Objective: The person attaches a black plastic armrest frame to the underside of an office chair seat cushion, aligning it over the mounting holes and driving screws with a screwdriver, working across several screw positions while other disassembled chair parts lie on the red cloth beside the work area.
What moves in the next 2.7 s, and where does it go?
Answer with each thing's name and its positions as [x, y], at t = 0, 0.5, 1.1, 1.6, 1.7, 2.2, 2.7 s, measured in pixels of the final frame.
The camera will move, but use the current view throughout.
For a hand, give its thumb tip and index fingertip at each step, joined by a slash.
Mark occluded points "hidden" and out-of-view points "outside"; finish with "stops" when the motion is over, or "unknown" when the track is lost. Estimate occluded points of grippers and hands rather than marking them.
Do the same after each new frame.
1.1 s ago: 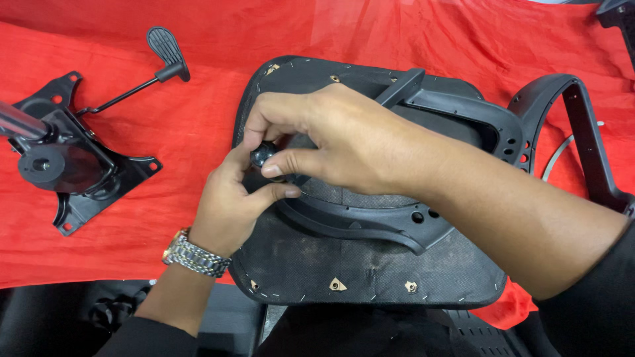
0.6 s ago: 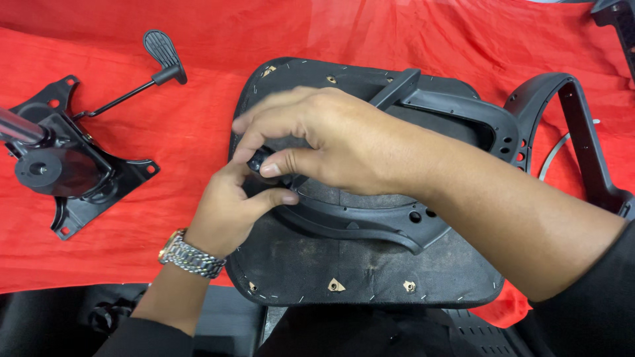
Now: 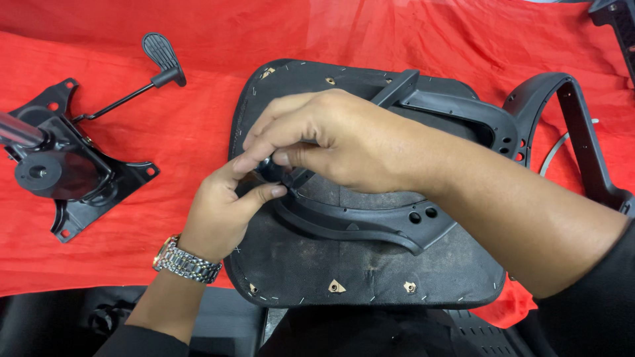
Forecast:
black-handled screwdriver: [270, 169] [243, 155] [252, 160] [260, 161] stops
left hand: [281, 190]/[274, 177] [264, 172]/[259, 154] [263, 143]/[263, 152] [272, 147]/[272, 155] [274, 147]/[274, 155] stops
right hand: [271, 174]/[242, 162] [296, 143]/[280, 130] [301, 196]/[309, 193] [310, 202]/[310, 195] [310, 199]/[313, 194] [308, 204]/[311, 197] [327, 185]/[329, 177]

